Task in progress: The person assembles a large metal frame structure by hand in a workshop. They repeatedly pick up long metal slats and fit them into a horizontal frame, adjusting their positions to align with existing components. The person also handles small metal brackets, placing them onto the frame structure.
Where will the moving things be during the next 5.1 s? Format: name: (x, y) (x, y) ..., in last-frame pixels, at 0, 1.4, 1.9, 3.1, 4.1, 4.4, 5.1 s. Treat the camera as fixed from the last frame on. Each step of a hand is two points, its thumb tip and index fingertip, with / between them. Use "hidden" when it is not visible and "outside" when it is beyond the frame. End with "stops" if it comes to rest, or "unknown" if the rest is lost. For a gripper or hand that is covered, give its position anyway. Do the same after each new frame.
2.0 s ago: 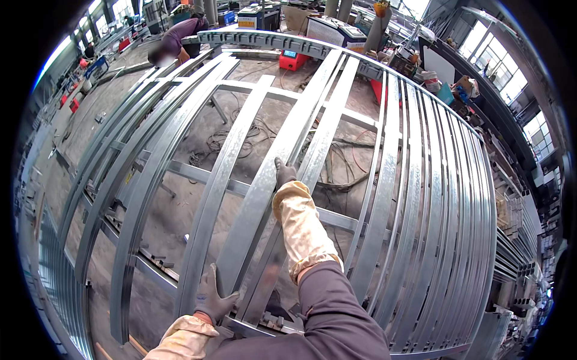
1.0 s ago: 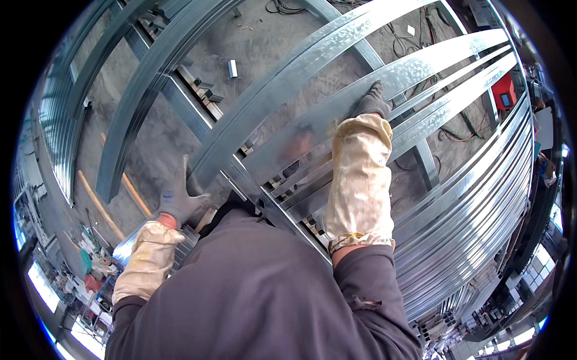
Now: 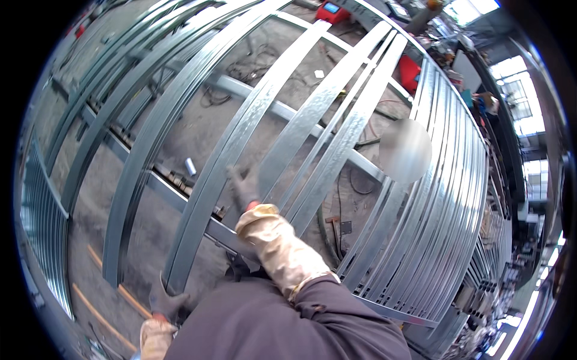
long galvanized metal slat: (236, 135) (374, 129) (372, 138) (352, 194) (386, 139) stops
long galvanized metal slat: (162, 117) (162, 117) (162, 117) (162, 117) (159, 106) (177, 78) (271, 68)
left hand: (188, 299)/(160, 272) (293, 268)/(286, 258) (317, 268)/(308, 261) (283, 264)/(287, 249) (125, 259)/(104, 236) (132, 238)/(112, 201) (209, 194)/(203, 156)
right hand: (232, 163)/(242, 159) (380, 115)/(375, 123) (384, 123)/(380, 129) (353, 198)/(353, 204) (151, 136)/(154, 140) (181, 107)/(185, 117) (282, 86)/(284, 98)

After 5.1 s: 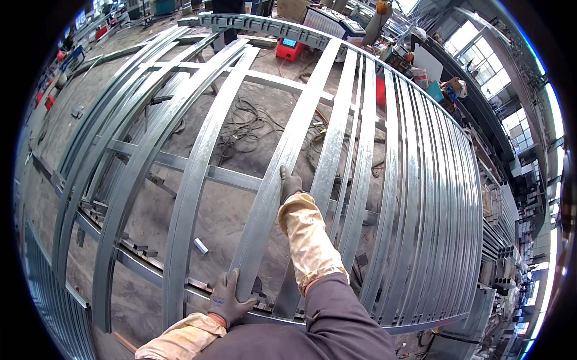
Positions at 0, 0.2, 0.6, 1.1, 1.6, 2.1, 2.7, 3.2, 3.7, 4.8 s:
long galvanized metal slat: (279, 171) (279, 171) (274, 195) (268, 197) (195, 158) stops
long galvanized metal slat: (203, 148) (203, 148) (203, 148) (203, 148) (179, 198) (185, 179) (238, 137) (241, 147) (228, 215) (195, 158)
left hand: (254, 302)/(235, 270) (258, 301)/(238, 271) (226, 309)/(217, 286) (187, 334)/(156, 313) (160, 333)/(134, 314) (143, 321)/(120, 294) (176, 293)/(153, 253) (201, 284)/(176, 248) (172, 279)/(168, 256) (113, 299)/(99, 283)
right hand: (281, 165)/(284, 174) (280, 167)/(281, 176) (282, 163)/(287, 175) (273, 168)/(299, 164) (160, 215)/(184, 206) (168, 190)/(180, 185) (248, 115)/(254, 116) (250, 120)/(267, 125) (222, 220)/(231, 222) (155, 213)/(158, 215)

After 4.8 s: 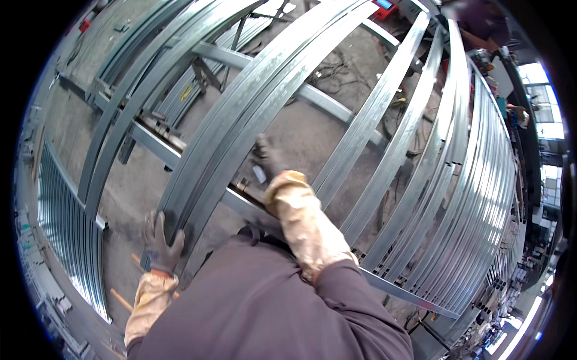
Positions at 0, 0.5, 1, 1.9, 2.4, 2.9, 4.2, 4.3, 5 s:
long galvanized metal slat: (257, 121) (302, 94) (350, 59) (314, 122) (302, 116) outside stops
long galvanized metal slat: (225, 112) (225, 112) (225, 112) (225, 112) (217, 127) (223, 101) (272, 41) (283, 43) (290, 68)
left hand: (180, 235)/(164, 215) (203, 256)/(183, 228) (247, 208)/(233, 184) (243, 184)/(238, 159) (185, 225)/(160, 201) (171, 265)/(146, 236) (169, 192)/(156, 169) (187, 185)/(176, 164) (217, 175)/(212, 161)
right hand: (261, 135)/(257, 138) (272, 128)/(272, 129) (335, 60)/(333, 69) (326, 107)/(335, 109) (317, 99)/(328, 108) (224, 103)/(241, 105) (286, 39)/(293, 41) (298, 38)/(305, 39) (297, 51)/(307, 56)

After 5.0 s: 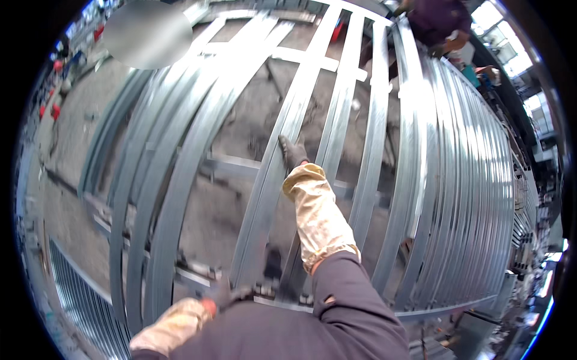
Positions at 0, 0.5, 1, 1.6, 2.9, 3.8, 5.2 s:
long galvanized metal slat: (279, 148) (278, 196) (286, 138) stops
long galvanized metal slat: (200, 135) (200, 135) (200, 135) (198, 156) (249, 156) (264, 165) (279, 87)
long galvanized metal slat: hidden hidden (178, 164) (178, 164) (178, 164) (174, 215) (169, 179)
left hand: (250, 290)/(238, 272) (218, 303)/(213, 292) (178, 318)/(151, 301) (182, 324)/(159, 311) (231, 266)/(205, 238) (172, 304)/(149, 281) (155, 310)/(133, 283)
right hand: (283, 132)/(293, 129) (279, 179)/(287, 182) (235, 189)/(251, 173) (180, 217)/(191, 218) (237, 151)/(266, 140) (230, 146)/(250, 142) (168, 190)/(178, 185)

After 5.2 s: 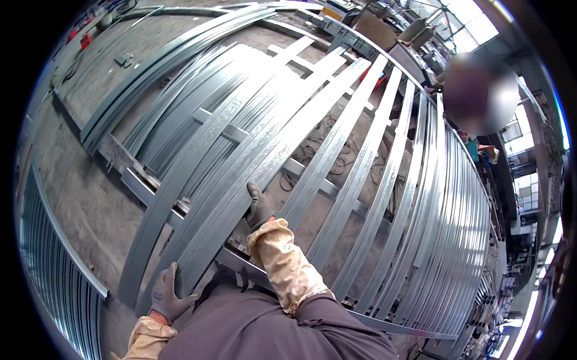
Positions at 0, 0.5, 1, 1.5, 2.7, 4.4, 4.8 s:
long galvanized metal slat: (266, 171) (283, 133) (311, 123) (308, 128) (285, 152) (266, 173) (292, 134)
long galvanized metal slat: (239, 162) (239, 162) (239, 162) (239, 162) (239, 162) (213, 189) (229, 163)
left hand: (197, 300)/(172, 265) (202, 283)/(176, 240) (245, 258)/(222, 220) (247, 261)/(223, 227) (248, 244)/(227, 216) (182, 274)/(161, 241) (180, 275)/(160, 236)
right hand: (251, 180)/(253, 178) (299, 116)/(299, 122) (319, 112)/(317, 113) (314, 118)/(308, 125) (280, 154)/(293, 152) (267, 161)/(276, 166) (240, 171)/(248, 172)

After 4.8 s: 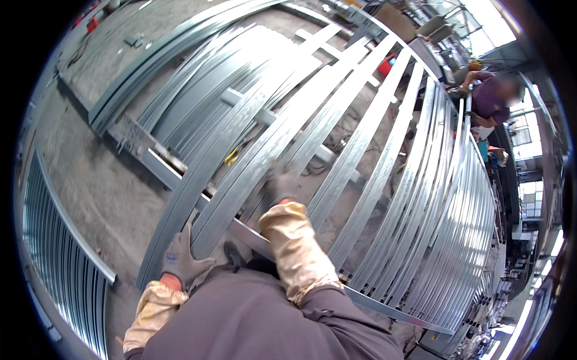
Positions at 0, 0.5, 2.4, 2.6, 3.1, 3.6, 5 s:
long galvanized metal slat: (266, 148) (278, 113) (274, 128) (270, 131) (262, 134) (275, 104) (275, 104)
long galvanized metal slat: (225, 135) (225, 135) (219, 131) (220, 135) (199, 134) (219, 115) (250, 105)
left hand: (211, 263)/(188, 223) (190, 260)/(165, 225) (181, 231)/(162, 200) (174, 245)/(151, 215) (150, 242)/(138, 212) (149, 260)/(129, 226) (209, 173)/(194, 144)
right hand: (276, 156)/(282, 157) (264, 122)/(264, 129) (276, 108)/(296, 115) (274, 108)/(293, 115) (259, 135)/(282, 130) (222, 119)/(222, 124) (263, 84)/(272, 87)

